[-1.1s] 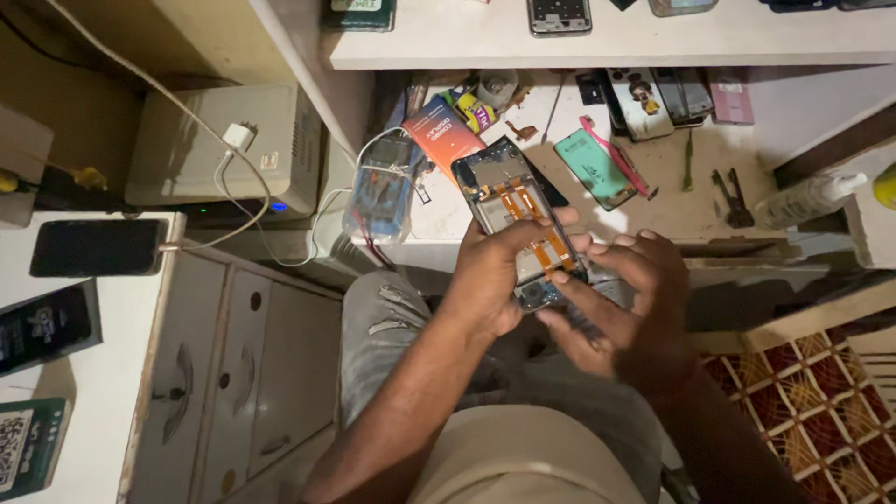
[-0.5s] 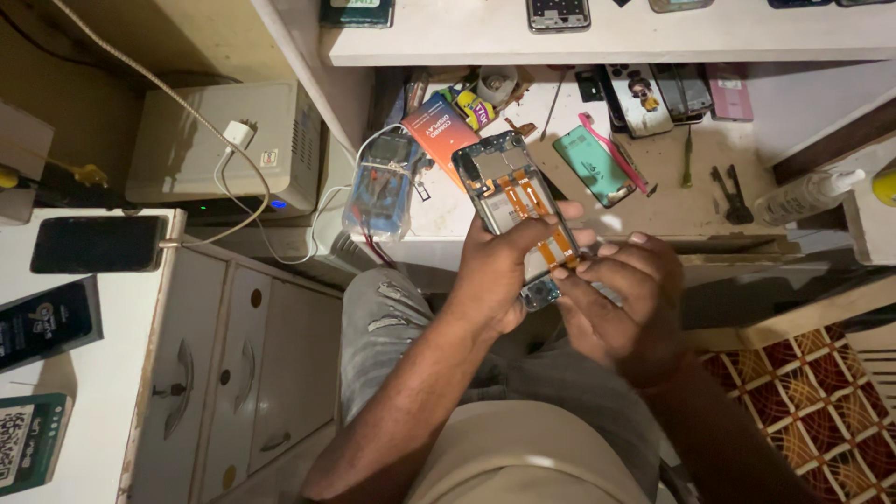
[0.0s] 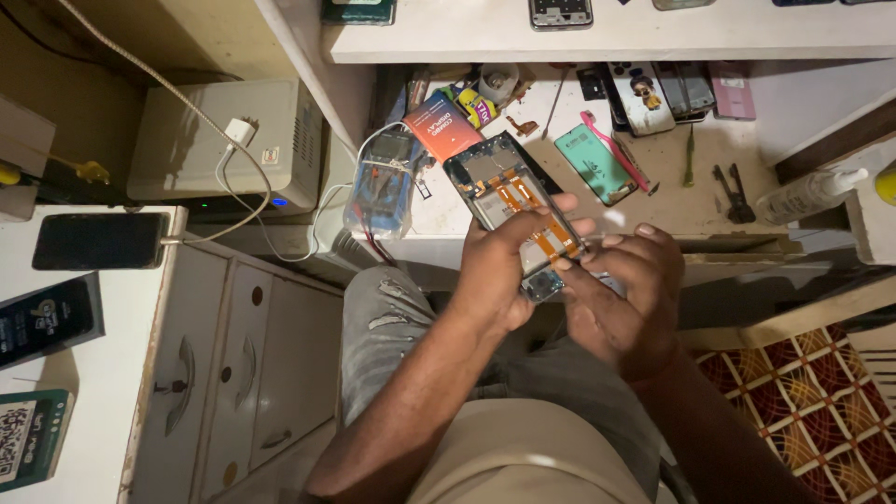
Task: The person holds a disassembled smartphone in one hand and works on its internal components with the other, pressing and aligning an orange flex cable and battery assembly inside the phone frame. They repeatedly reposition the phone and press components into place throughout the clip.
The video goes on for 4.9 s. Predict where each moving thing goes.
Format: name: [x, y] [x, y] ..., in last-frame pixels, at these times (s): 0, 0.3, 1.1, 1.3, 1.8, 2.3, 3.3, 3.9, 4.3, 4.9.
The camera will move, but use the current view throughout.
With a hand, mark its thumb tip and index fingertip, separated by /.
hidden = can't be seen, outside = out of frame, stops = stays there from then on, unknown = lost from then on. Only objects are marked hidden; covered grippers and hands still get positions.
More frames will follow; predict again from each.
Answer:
left hand: [540, 213]/[549, 196] [543, 210]/[553, 193] [548, 210]/[553, 189] [554, 209]/[556, 183] [546, 212]/[554, 183] [542, 211]/[564, 199] [538, 211]/[580, 200] [535, 212]/[568, 203] [538, 217]/[561, 204] [537, 215]/[559, 208]
right hand: [568, 271]/[561, 271] [572, 277]/[569, 265] [581, 281]/[571, 264] [581, 279]/[574, 269] [583, 281]/[574, 272] [574, 283]/[569, 271] [576, 277]/[590, 253] [569, 279]/[568, 250] [575, 277]/[568, 262] [577, 264]/[566, 264]

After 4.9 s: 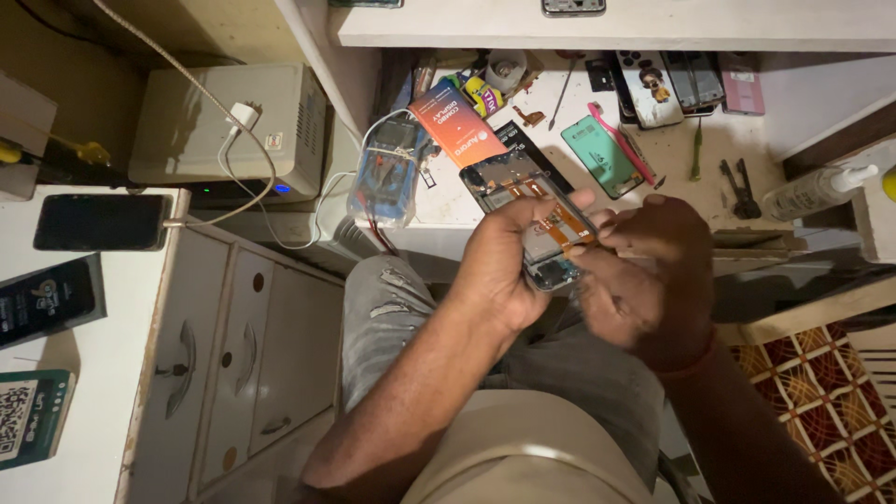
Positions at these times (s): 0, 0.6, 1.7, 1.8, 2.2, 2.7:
disassembled smartphone with orange flex cables: [532, 217] [531, 217] [508, 206] [506, 206] [508, 209] [509, 217]
left hand: [547, 204]/[569, 197] [547, 202]/[574, 194] [536, 200]/[539, 174] [536, 200]/[538, 174] [533, 197]/[538, 171] [525, 204]/[542, 182]
right hand: [588, 255]/[577, 254] [585, 264]/[576, 259] [582, 267]/[573, 253] [584, 261]/[572, 255] [584, 265]/[572, 258] [579, 284]/[596, 254]

